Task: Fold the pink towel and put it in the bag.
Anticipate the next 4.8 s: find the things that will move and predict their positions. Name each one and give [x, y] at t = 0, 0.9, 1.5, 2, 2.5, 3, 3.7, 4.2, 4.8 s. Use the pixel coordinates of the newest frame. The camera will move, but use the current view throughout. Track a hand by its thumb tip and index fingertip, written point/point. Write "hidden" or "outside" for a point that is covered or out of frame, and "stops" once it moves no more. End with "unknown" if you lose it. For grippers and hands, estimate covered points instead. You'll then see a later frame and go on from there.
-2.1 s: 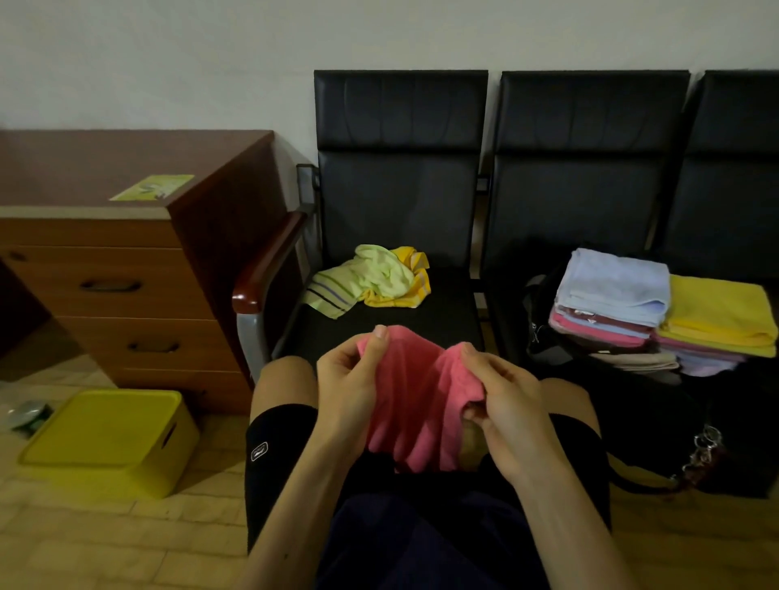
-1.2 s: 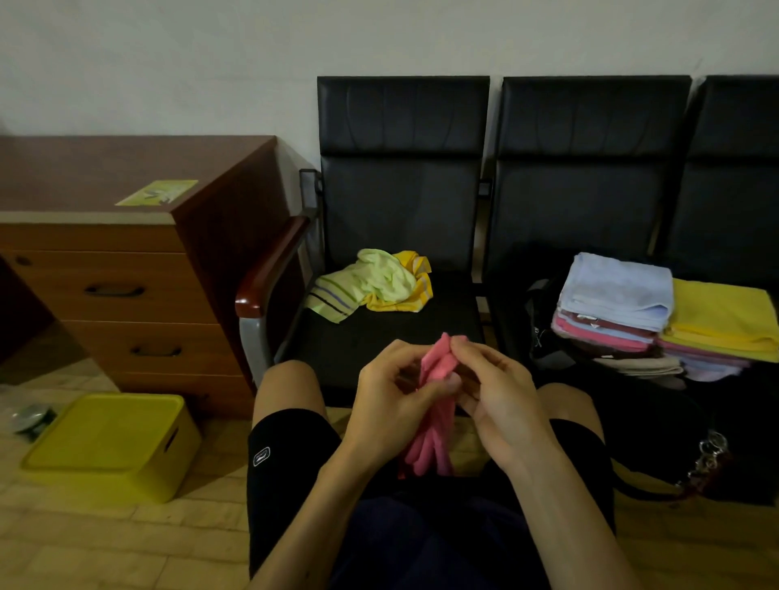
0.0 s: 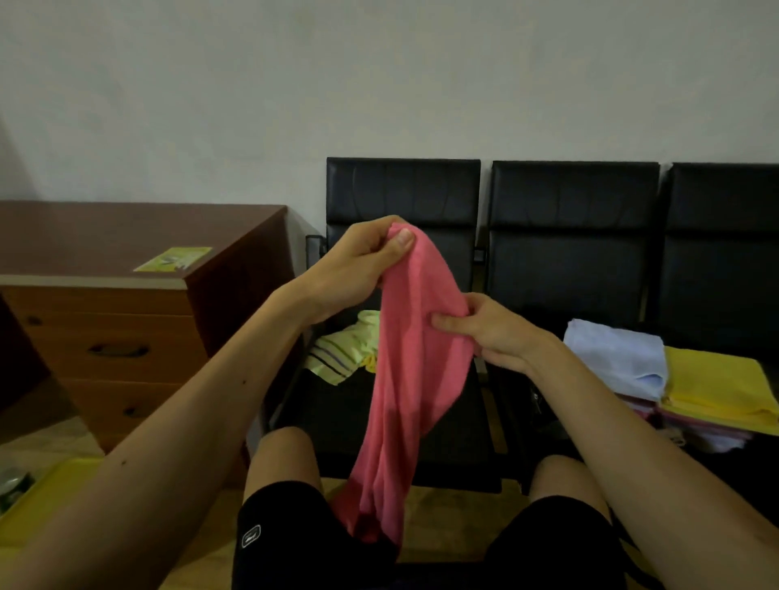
pink towel: [411, 365] [445, 383] [429, 404] [414, 422] [416, 425] [422, 415] [416, 410] [411, 432] [443, 426]
left hand: [411, 234]/[423, 252] [384, 236]/[394, 250] [404, 269]/[418, 278] [398, 287]/[411, 290] [370, 281]/[384, 283] [386, 382]/[392, 387] [394, 347]/[414, 349] [392, 324]/[410, 329] [403, 343]/[403, 343]
right hand: [427, 325]/[417, 309] [482, 256]/[481, 259] [471, 300]/[458, 307] [417, 445]/[412, 431] [450, 434]/[432, 426] [461, 315]/[429, 319] [517, 309]/[454, 333] [459, 356]/[444, 347] [473, 319]/[489, 310]

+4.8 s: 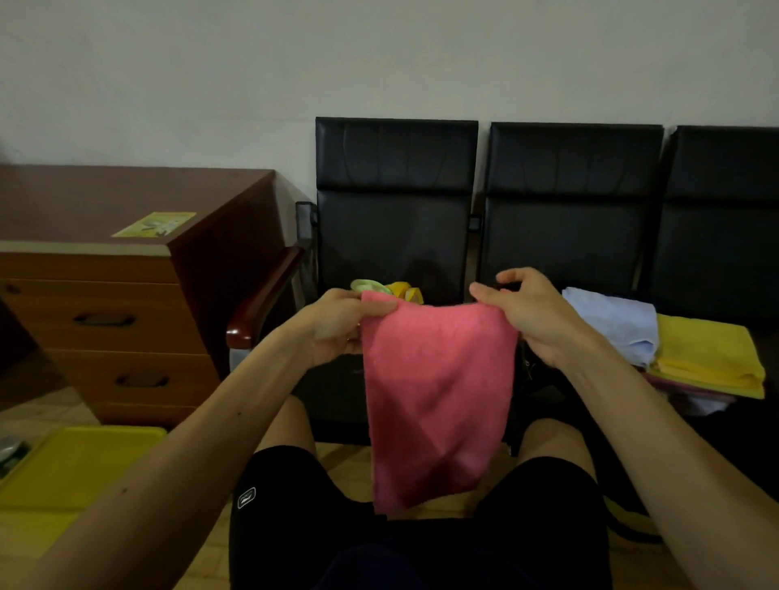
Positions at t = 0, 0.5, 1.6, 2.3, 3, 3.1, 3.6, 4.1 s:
pink towel: [436, 392] [407, 358] [414, 365] [412, 374] [420, 401] [417, 396] [384, 388] [432, 407]
left hand: [395, 309]/[396, 309] [374, 271]/[378, 256] [372, 275]/[372, 271] [370, 288]/[364, 284] [395, 264]/[401, 276] [393, 262]/[401, 273] [348, 250]/[359, 265] [304, 306]/[381, 318]
right hand: [468, 284]/[485, 276] [449, 288]/[456, 241] [466, 290]/[475, 284] [473, 302]/[483, 304] [485, 295]/[455, 309] [491, 293]/[445, 314] [438, 384]/[414, 365] [459, 309]/[430, 306]

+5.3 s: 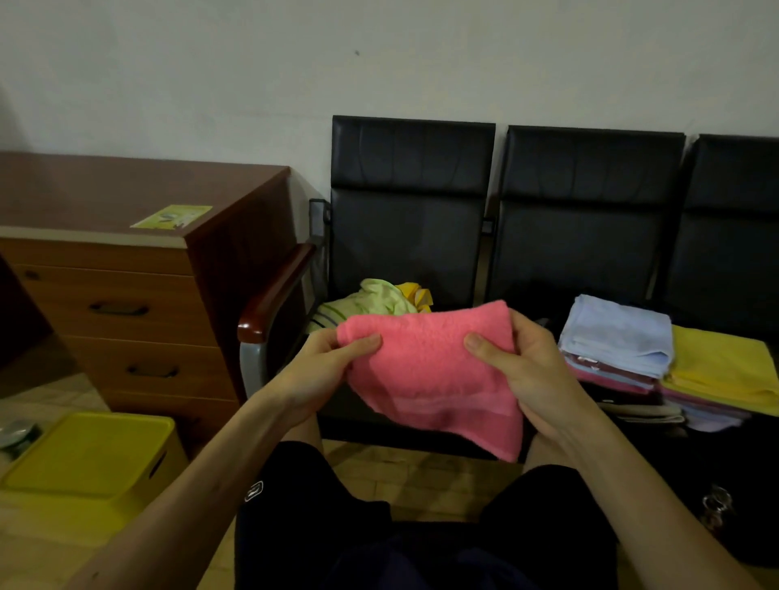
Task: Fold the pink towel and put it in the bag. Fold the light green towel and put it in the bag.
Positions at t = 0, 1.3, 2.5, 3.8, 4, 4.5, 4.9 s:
pink towel: [436, 371] [416, 332] [472, 379] [612, 352] [614, 349] [625, 333] [625, 333]
left hand: [376, 339]/[386, 334] [383, 280]/[386, 267] [435, 296]/[464, 317] [609, 321]/[592, 310] [588, 310]/[566, 299] [400, 334]/[398, 333] [334, 344]/[332, 342]
right hand: [468, 338]/[465, 319] [469, 298]/[475, 282] [526, 315]/[504, 317] [651, 330]/[658, 329] [656, 331]/[680, 327] [435, 353]/[436, 348] [351, 342]/[350, 343]

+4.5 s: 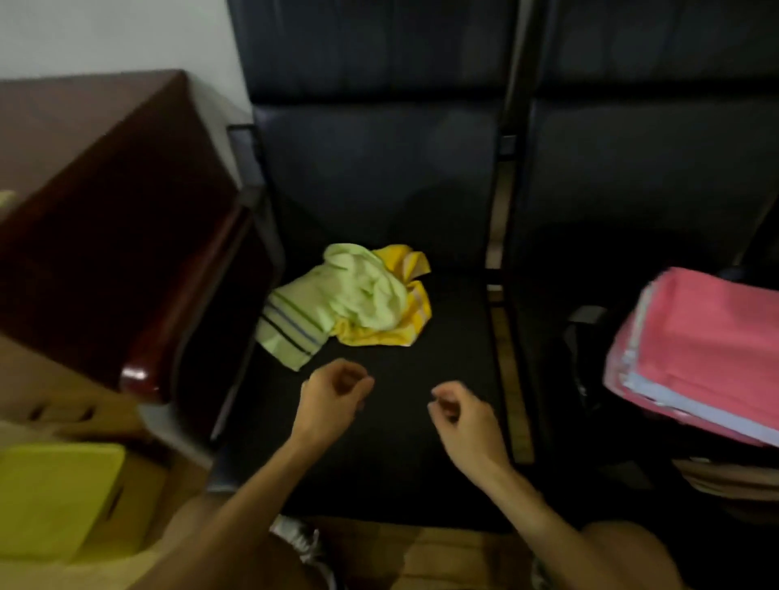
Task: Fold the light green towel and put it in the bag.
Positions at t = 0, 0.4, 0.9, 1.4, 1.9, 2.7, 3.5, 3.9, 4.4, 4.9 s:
light green striped towel: [337, 298] [337, 298] [332, 297] [295, 295] [236, 176] outside outside outside outside outside
left hand: [371, 379]/[368, 379] [289, 365]/[287, 358] [285, 352]/[291, 360] [187, 212]/[196, 211] outside unknown
right hand: [428, 403]/[428, 396] [310, 365]/[311, 362] [306, 358]/[300, 351] [221, 224]/[228, 229] unknown

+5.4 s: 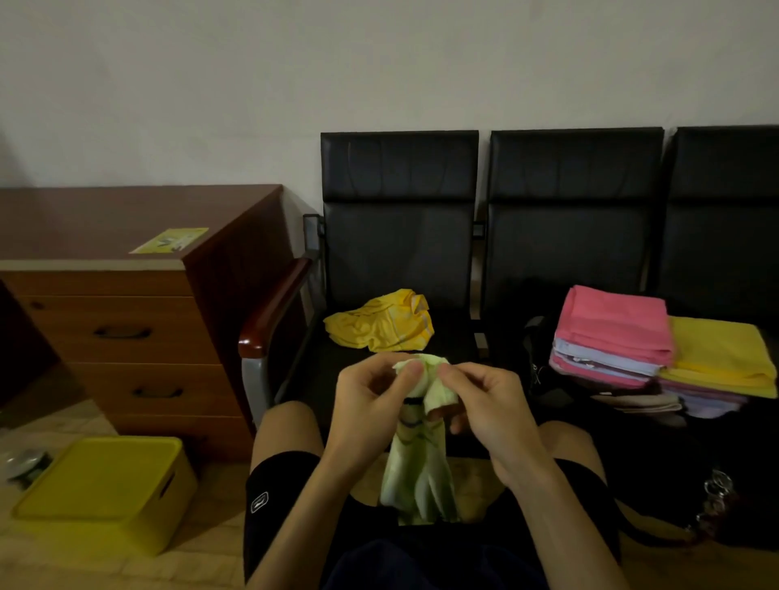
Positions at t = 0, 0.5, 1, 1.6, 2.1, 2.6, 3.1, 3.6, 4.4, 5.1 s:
light green striped towel: [419, 444] [418, 450] [410, 413] [426, 389] [437, 389] [415, 391] [436, 387] [457, 374] [419, 369] [399, 394]
left hand: [414, 362]/[423, 362] [448, 402]/[440, 367] [402, 333]/[416, 331] [359, 294]/[372, 291] [360, 286]/[375, 284] [369, 303]/[381, 299] [365, 311]/[394, 298] [440, 426]/[450, 400] [394, 273]/[416, 267] [398, 326]/[374, 276]
right hand: [438, 364]/[422, 376] [450, 351]/[420, 369] [447, 362]/[461, 360] [441, 299]/[460, 294] [445, 295]/[458, 297] [471, 303]/[455, 305] [452, 283]/[435, 282] [468, 242]/[456, 243] [471, 342]/[405, 380] [440, 358]/[419, 350]

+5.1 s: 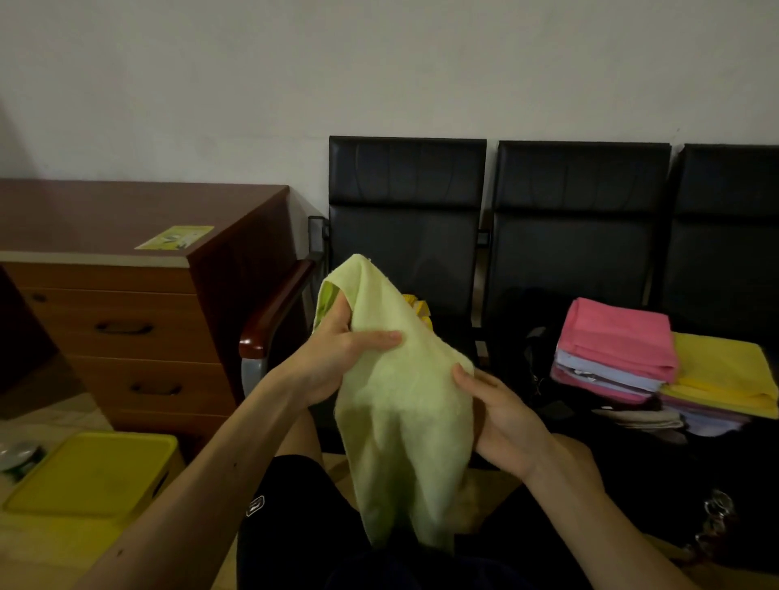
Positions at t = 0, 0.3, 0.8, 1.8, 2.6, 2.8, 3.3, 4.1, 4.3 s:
light green striped towel: [402, 401] [429, 407] [443, 399] [410, 411] [403, 404] [405, 407] [406, 415] [403, 411] [398, 397]
left hand: [404, 333]/[381, 282] [390, 335]/[411, 352] [413, 367]/[378, 324] [375, 339]/[379, 318] [377, 335]/[373, 333] [381, 334]/[374, 332] [383, 356]/[372, 350] [397, 305]/[390, 315] [371, 287]/[368, 293]
right hand: [444, 367]/[423, 358] [455, 328]/[439, 310] [461, 321]/[449, 295] [438, 336]/[439, 309] [452, 336]/[456, 321] [458, 337]/[462, 329] [462, 349]/[467, 351] [418, 436]/[408, 417] [431, 419]/[419, 399]

